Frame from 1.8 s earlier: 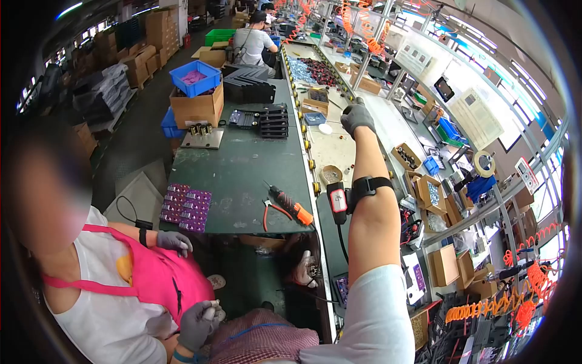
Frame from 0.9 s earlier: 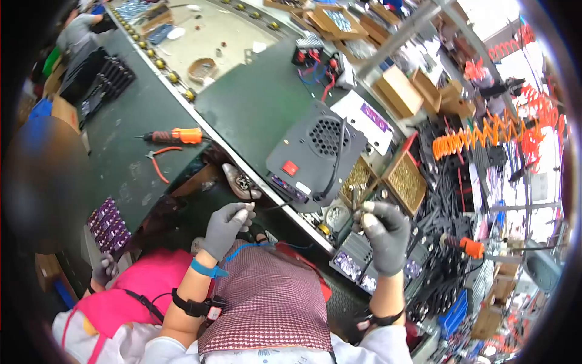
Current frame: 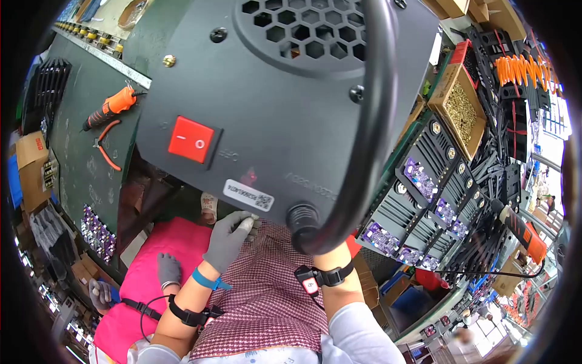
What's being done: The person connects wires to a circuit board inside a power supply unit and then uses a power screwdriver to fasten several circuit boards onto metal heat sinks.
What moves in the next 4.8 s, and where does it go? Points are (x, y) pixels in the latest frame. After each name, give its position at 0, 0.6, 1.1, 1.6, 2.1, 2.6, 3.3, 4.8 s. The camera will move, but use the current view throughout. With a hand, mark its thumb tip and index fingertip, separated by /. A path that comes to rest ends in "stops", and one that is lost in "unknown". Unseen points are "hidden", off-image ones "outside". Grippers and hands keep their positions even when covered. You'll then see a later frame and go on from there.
dark grey power supply unit with red switch: (282, 109) (307, 101) (265, 118) (264, 122) (290, 123) (268, 124) (270, 81) (268, 51)
left hand: (250, 223)/(256, 217) (228, 225)/(237, 219) (232, 223)/(239, 218) (249, 226)/(255, 222) (240, 228)/(248, 224) (239, 230)/(244, 229) (254, 245)/(260, 238) (213, 226)/(217, 215)
right hand: (310, 143)/(317, 133) (333, 143)/(328, 133) (322, 140)/(323, 133) (314, 140)/(317, 131) (311, 145)/(320, 139) (320, 154)/(326, 134) (322, 147)/(314, 131) (280, 117)/(282, 102)

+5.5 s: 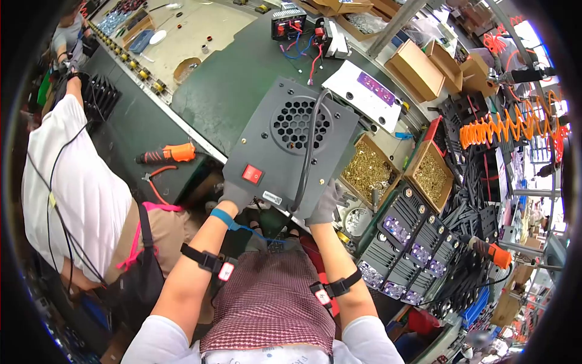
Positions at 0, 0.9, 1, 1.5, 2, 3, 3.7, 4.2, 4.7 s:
dark grey power supply unit with red switch: (291, 147) (276, 149) (279, 152) (277, 154) (297, 143) (294, 165) (296, 162) (292, 167) (291, 166)
black-handled manual screwdriver: (375, 198) hidden hidden hidden hidden hidden (340, 160) (329, 185) (310, 196)
left hand: (257, 179)/(255, 167) (268, 206)/(268, 196) (298, 201)/(297, 195) (308, 192)/(292, 186) (302, 195)/(291, 180) (287, 194)/(296, 190) stops
right hand: (306, 187)/(309, 178) (371, 195)/(374, 185) (376, 196)/(377, 187) (359, 199)/(366, 181) (334, 152)/(336, 138) (313, 189)/(307, 184) (341, 146)/(344, 133) (346, 188)/(351, 162) (329, 202)/(330, 179)

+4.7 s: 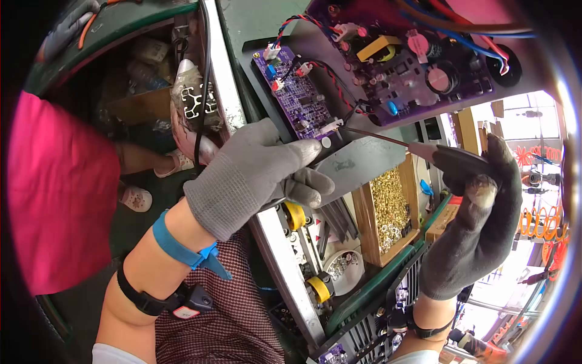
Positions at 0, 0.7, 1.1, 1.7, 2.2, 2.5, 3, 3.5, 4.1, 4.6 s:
dark grey power supply unit with red switch: (377, 68) (378, 68) (378, 71) (377, 70) (378, 68) (377, 71) (377, 72) (378, 72) (379, 74) (382, 81)
black-handled manual screwdriver: (426, 151) (418, 139) (410, 122) (416, 138) (418, 130) (419, 130) (419, 139) (418, 150) (419, 139) (415, 144)
left hand: (314, 141)/(323, 144) (313, 141)/(323, 144) (315, 144)/(325, 141) (314, 144)/(324, 140) (314, 141)/(324, 142) (316, 146)/(325, 146) (314, 144)/(324, 144) (316, 147)/(324, 146) (322, 148)/(320, 149) (321, 154)/(320, 158)
right hand: (495, 185)/(494, 134) (491, 158)/(492, 112) (491, 139)/(507, 85) (499, 164)/(494, 105) (490, 173)/(503, 106) (498, 129)/(492, 105) (493, 160)/(489, 115) (483, 174)/(479, 114) (488, 156)/(481, 113) (481, 146)/(489, 118)

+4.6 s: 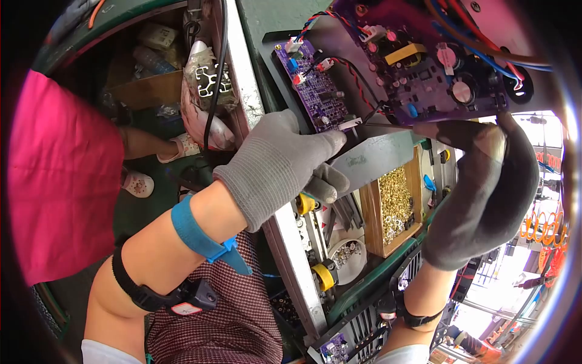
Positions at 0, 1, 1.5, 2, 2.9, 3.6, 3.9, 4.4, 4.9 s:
dark grey power supply unit with red switch: (397, 71) (396, 74) (397, 76) (398, 75) (400, 74) (402, 76) (405, 80) (403, 83) (394, 76)
right hand: (491, 134)/(497, 111) (506, 156)/(501, 119) (498, 160)/(510, 124) (487, 128)/(479, 127) (523, 172)/(493, 121) (499, 170)/(496, 114) (499, 139)/(506, 110) (500, 136)/(500, 114) (500, 151)/(495, 125)

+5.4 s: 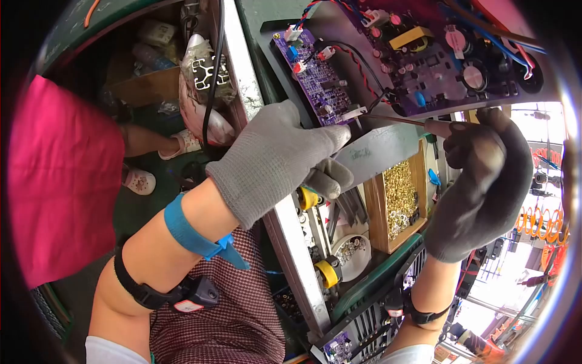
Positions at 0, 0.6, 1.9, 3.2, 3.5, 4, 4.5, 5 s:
dark grey power supply unit with red switch: (400, 62) (398, 59) (411, 29) stops
black-handled manual screwdriver: (439, 128) (441, 135) (507, 183) hidden hidden hidden hidden hidden
left hand: (341, 127)/(338, 131) (348, 132)/(340, 135) (307, 119)/(287, 73) (253, 336)/(274, 325) (163, 355)/(161, 344) outside/(184, 361) outside/(219, 357) outside
right hand: (497, 141)/(500, 107) (503, 131)/(483, 113) (520, 212)/(525, 177) (454, 277)/(468, 248) (412, 293)/(451, 250) outside outside outside

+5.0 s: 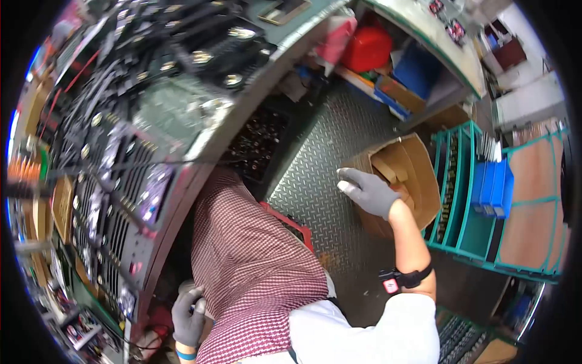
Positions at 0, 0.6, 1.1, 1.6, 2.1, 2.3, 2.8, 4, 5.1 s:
small purple circuit board: hidden (301, 209) (298, 211) (295, 202) (336, 122) (280, 136) (98, 324) (100, 296) (66, 283)
orange and black power screwdriver: (25, 189) (25, 189) (25, 189) (25, 189) (25, 189) (25, 189) (25, 189) (25, 189) (28, 174)
left hand: (200, 301)/(198, 290) (249, 138)/(239, 102) (234, 128)/(221, 92) (217, 130)/(203, 103) (234, 130)/(217, 97) (261, 231)/(232, 167) (124, 322)/(124, 298) (89, 284)/(87, 277) (80, 283)/(80, 282)
right hand: (342, 190)/(342, 177) (327, 232)/(329, 234) (294, 221)/(296, 221) (295, 212)/(297, 212) (342, 144)/(340, 141) (316, 157)/(315, 146) (130, 314)/(117, 305) (117, 257)/(110, 257) (27, 229)/(22, 205)

